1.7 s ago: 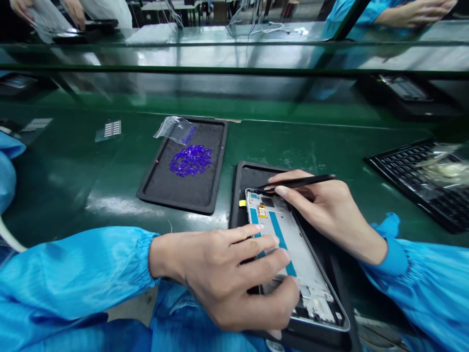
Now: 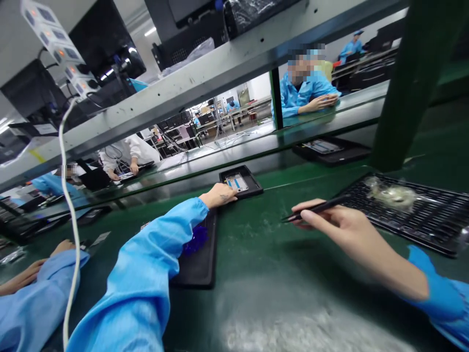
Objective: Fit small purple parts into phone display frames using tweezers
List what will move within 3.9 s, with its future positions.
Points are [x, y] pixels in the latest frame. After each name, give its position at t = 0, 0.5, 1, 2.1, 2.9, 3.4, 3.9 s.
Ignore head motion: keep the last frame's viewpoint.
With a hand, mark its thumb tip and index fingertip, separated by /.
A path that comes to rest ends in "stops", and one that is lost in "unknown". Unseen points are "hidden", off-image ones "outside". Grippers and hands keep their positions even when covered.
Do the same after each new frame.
black tweezers: [317, 208] hidden hidden [265, 207] [264, 212] stops
silver phone display frame: [236, 183] [219, 180] stops
black foam tray: [240, 183] [221, 181] stops
silver phone display frame: [322, 147] [322, 147] [317, 156] [261, 278] [269, 298] stops
black foam tray: [330, 151] [330, 151] [322, 161] [282, 321] [264, 286] stops
left hand: [235, 202]/[233, 196] [277, 183]/[277, 176] [322, 180]/[319, 172] [266, 347]/[258, 335] [191, 240]/[192, 243] [190, 243]/[195, 248] [197, 244]/[196, 250]
right hand: [297, 210]/[294, 215] [280, 329]/[276, 324] [281, 335]/[300, 344] [252, 210]/[254, 211] [248, 216]/[259, 214] [252, 215]/[260, 217] [253, 216]/[259, 218]

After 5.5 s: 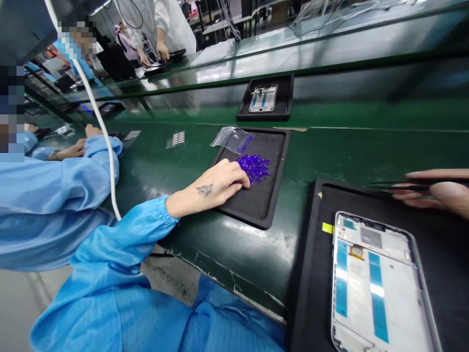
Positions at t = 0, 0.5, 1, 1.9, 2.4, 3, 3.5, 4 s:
small purple part: hidden hidden hidden [363, 219] [370, 227] [373, 226] stops
left hand: [241, 181]/[247, 185] [248, 184]/[247, 186] [263, 184]/[260, 191] [387, 220]/[361, 210] [390, 224]/[362, 216] [394, 226]/[364, 218] [401, 227]/[364, 216] [398, 229]/[370, 220]

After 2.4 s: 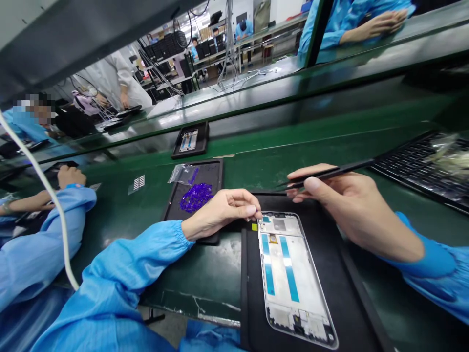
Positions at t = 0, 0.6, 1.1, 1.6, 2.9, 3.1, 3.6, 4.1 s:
black tweezers: [324, 175] [314, 190] [310, 196] [308, 201] [310, 201] [307, 201] [301, 193] [299, 192]
left hand: [261, 209]/[258, 208] [264, 210]/[258, 209] [265, 210]/[259, 208] [265, 211]/[262, 210] [263, 210]/[264, 210] [262, 211]/[263, 213] [264, 210]/[260, 220] [266, 210]/[262, 222]
right hand: [299, 177]/[287, 178] [292, 193]/[282, 193] [284, 201]/[276, 200] [282, 206]/[274, 203] [283, 204]/[272, 202] [279, 205]/[270, 203] [278, 199]/[272, 198] [278, 197]/[274, 196]

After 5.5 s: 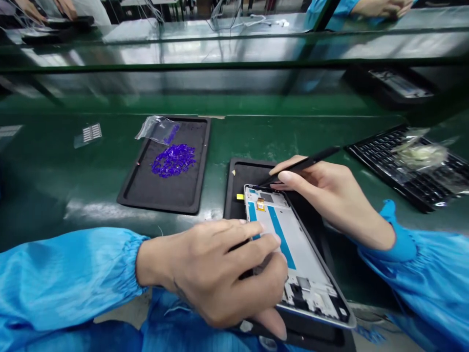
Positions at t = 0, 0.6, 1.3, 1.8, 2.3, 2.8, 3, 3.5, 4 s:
black tweezers: [298, 167] [292, 175] [297, 169] [297, 168] [296, 167] [294, 173] [295, 173] [295, 174] [330, 144]
silver phone display frame: [289, 250] [290, 253] [289, 252] [290, 253] [290, 254] [290, 255] [290, 255] [288, 256] [269, 236]
left hand: [262, 328]/[274, 267] [300, 351]/[281, 266] outside/[281, 265] outside/[282, 267] outside/[281, 267] outside/[280, 265] outside/[280, 265] outside/[279, 268] [265, 307]/[273, 262]
right hand: [276, 172]/[271, 173] [272, 182]/[264, 182] [274, 176]/[266, 182] [274, 176]/[268, 178] [274, 174]/[268, 176] [273, 179]/[265, 184] [273, 180]/[265, 182] [275, 179]/[267, 182] [308, 144]/[296, 149]

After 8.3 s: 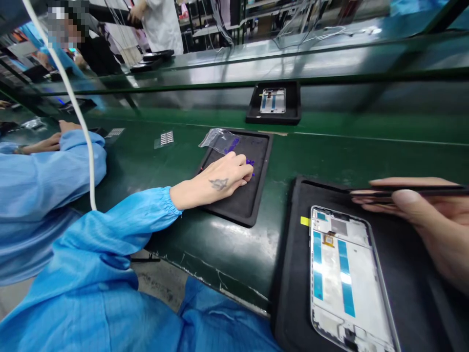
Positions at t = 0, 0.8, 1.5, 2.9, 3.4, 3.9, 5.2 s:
black tweezers: [410, 192] [466, 172] [468, 214] [414, 201] [425, 200] outside [393, 209]
silver phone display frame: [348, 278] [348, 278] [348, 278] [348, 278] [348, 278] [348, 278] [394, 305]
small purple part: hidden [331, 210] [338, 202] [343, 216] [341, 211] hidden hidden
left hand: [245, 179]/[245, 181] [350, 209]/[340, 210] [359, 201]/[335, 207] [373, 213]/[341, 225] [374, 211]/[342, 221] [389, 254]/[354, 251] outside/[409, 338]
right hand: [389, 188]/[366, 187] [417, 171]/[390, 166] [420, 203]/[391, 194] [393, 193]/[366, 201] [400, 196]/[372, 196] [457, 186]/[420, 185] [368, 209]/[348, 208]

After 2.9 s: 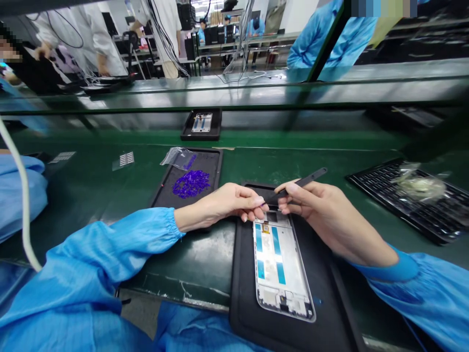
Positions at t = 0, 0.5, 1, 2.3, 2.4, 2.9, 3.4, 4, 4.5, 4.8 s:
black tweezers: [295, 186] [298, 185] [325, 174] [292, 193] [292, 193] [292, 193] [293, 195] [293, 201] [294, 197] [292, 196]
silver phone display frame: [280, 264] [280, 264] [280, 264] [294, 258] [294, 258] [293, 257] [293, 258] [295, 255] [296, 256] [296, 259]
left hand: [275, 197]/[266, 211] [274, 196]/[265, 208] [285, 223]/[274, 228] [305, 326]/[301, 277] [304, 325]/[300, 277] [303, 317]/[300, 275] [302, 321]/[300, 277] [306, 315]/[300, 269] [298, 318]/[301, 274] [297, 312]/[301, 278]
right hand: [283, 183]/[276, 191] [286, 184]/[278, 187] [306, 174]/[298, 176] [278, 196]/[271, 198] [278, 198]/[271, 199] [279, 196]/[270, 199] [279, 198]/[270, 202] [279, 203]/[268, 198] [281, 199]/[274, 203] [278, 198]/[271, 203]

